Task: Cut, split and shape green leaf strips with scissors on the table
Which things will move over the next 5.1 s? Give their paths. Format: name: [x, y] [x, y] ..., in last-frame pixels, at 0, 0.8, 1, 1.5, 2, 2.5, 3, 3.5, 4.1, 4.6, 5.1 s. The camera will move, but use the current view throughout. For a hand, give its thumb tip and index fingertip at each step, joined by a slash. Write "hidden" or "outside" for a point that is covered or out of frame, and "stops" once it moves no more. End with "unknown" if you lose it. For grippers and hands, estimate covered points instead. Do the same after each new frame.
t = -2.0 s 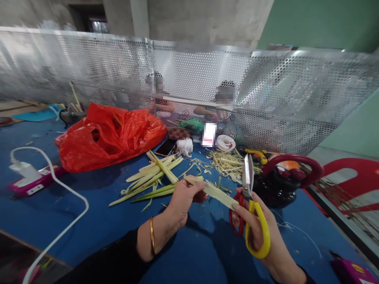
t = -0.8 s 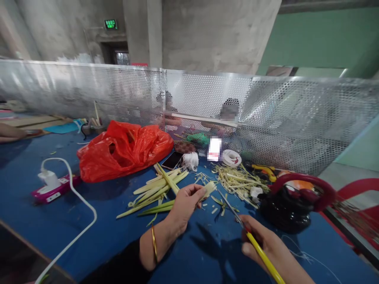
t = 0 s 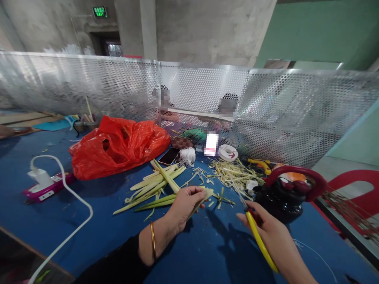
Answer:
pale green leaf strip: [205, 195] [210, 198] [219, 208] [230, 210] [233, 207] [226, 208] [217, 200] [223, 204] [224, 203] [226, 209] [222, 220]
left hand: [209, 192]/[206, 194] [213, 197]/[207, 197] [222, 205]/[215, 204] [226, 216]/[220, 222] [223, 216]/[218, 217] [216, 199]/[220, 215] [217, 205]/[219, 213] [222, 211]/[221, 213] [222, 210]/[219, 217] [211, 195]/[210, 203] [174, 165]/[175, 169]
right hand: [238, 216]/[241, 207] [246, 212]/[245, 207] [226, 206]/[225, 203] [238, 202]/[239, 205] [247, 197]/[247, 200] [246, 216]/[237, 214] [231, 222]/[223, 223] [221, 213]/[225, 222] [218, 216]/[219, 224] [224, 217]/[225, 228] [221, 233]/[225, 246]

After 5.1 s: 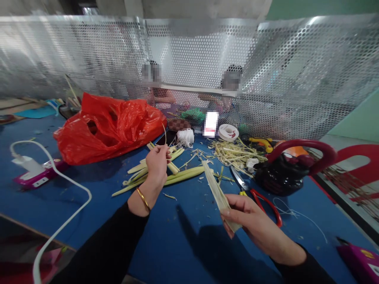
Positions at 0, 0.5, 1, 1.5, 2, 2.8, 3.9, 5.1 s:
pale green leaf strip: [220, 197] [217, 187] [208, 181] [210, 177] [213, 180] [217, 174] [217, 179] [220, 174]
left hand: [169, 147]/[170, 150] [215, 176]/[215, 182] [213, 176]/[210, 182] [219, 187]/[216, 191] [224, 191]/[220, 197] [223, 193]/[222, 194] [223, 195]/[223, 193] [225, 196]/[224, 192]
right hand: [219, 209]/[223, 220] [214, 196]/[218, 211] [218, 193]/[220, 205] [220, 199]/[222, 190] [224, 200]/[219, 200] [225, 193]/[227, 193] [229, 195]/[222, 196] [227, 191]/[231, 195]

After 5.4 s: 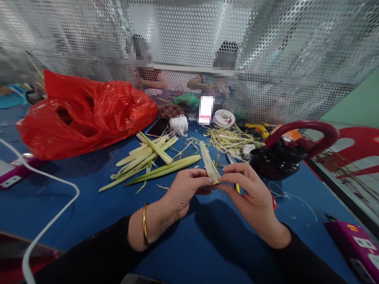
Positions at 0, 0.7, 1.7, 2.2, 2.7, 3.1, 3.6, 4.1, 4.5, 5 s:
pale green leaf strip: [210, 166] [214, 164] [213, 163] [218, 161] [223, 165] [214, 163] [216, 161] [217, 163] [220, 164] [221, 167]
right hand: [223, 182]/[220, 182] [222, 182]/[221, 188] [224, 182]/[219, 183] [223, 180]/[221, 185] [222, 180]/[223, 185] [224, 181]/[220, 178] [224, 181]/[219, 183] [224, 180]/[222, 185] [222, 179]/[225, 179] [223, 180]/[229, 179]

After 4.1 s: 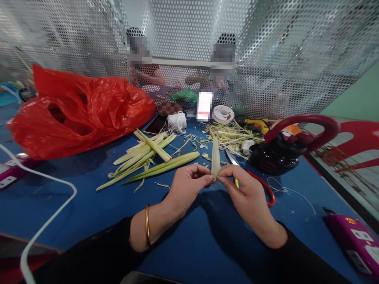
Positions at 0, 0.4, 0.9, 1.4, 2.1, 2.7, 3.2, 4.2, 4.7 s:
left hand: [218, 178]/[213, 178] [218, 178]/[214, 175] [220, 177]/[216, 177] [219, 177]/[208, 180] [217, 174]/[206, 177] [219, 176]/[209, 179] [217, 176]/[211, 174] [214, 178]/[211, 177] [217, 178]/[216, 177]
right hand: [222, 177]/[220, 182] [221, 176]/[224, 176] [222, 177]/[228, 175] [221, 176]/[224, 173] [219, 179]/[214, 181] [220, 177]/[221, 182] [221, 177]/[220, 180] [219, 180]/[213, 178] [220, 176]/[218, 180]

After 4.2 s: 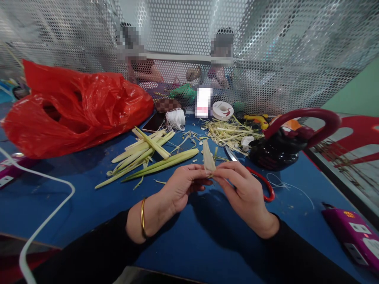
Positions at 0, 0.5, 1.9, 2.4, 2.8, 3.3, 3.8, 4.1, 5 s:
left hand: [214, 174]/[210, 174] [216, 175]/[215, 173] [215, 173]/[211, 174] [216, 174]/[212, 174] [215, 175]/[215, 175] [217, 176]/[214, 175] [217, 177]/[215, 177] [217, 178]/[217, 178] [220, 182]/[221, 177]
right hand: [218, 176]/[212, 175] [219, 172]/[217, 176] [218, 174]/[215, 175] [219, 174]/[216, 176] [219, 174]/[215, 177] [218, 174]/[214, 179] [219, 175]/[216, 178] [219, 174]/[216, 178] [221, 174]/[221, 181]

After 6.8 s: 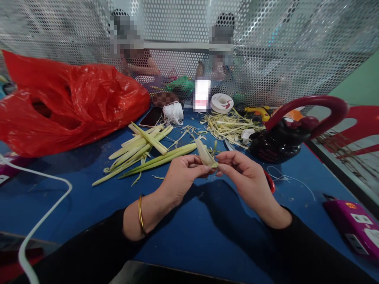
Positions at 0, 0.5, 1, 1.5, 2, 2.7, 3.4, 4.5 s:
pale green leaf strip: [205, 155] [206, 156] [210, 155] [209, 158] [211, 158] [215, 157] [216, 158] [221, 156]
right hand: [219, 165]/[218, 162] [219, 167]/[218, 171] [220, 167]/[220, 172] [219, 167]/[222, 174] [214, 169]/[213, 170] [218, 166]/[220, 175] [220, 169]/[224, 178] [220, 166]/[226, 176]

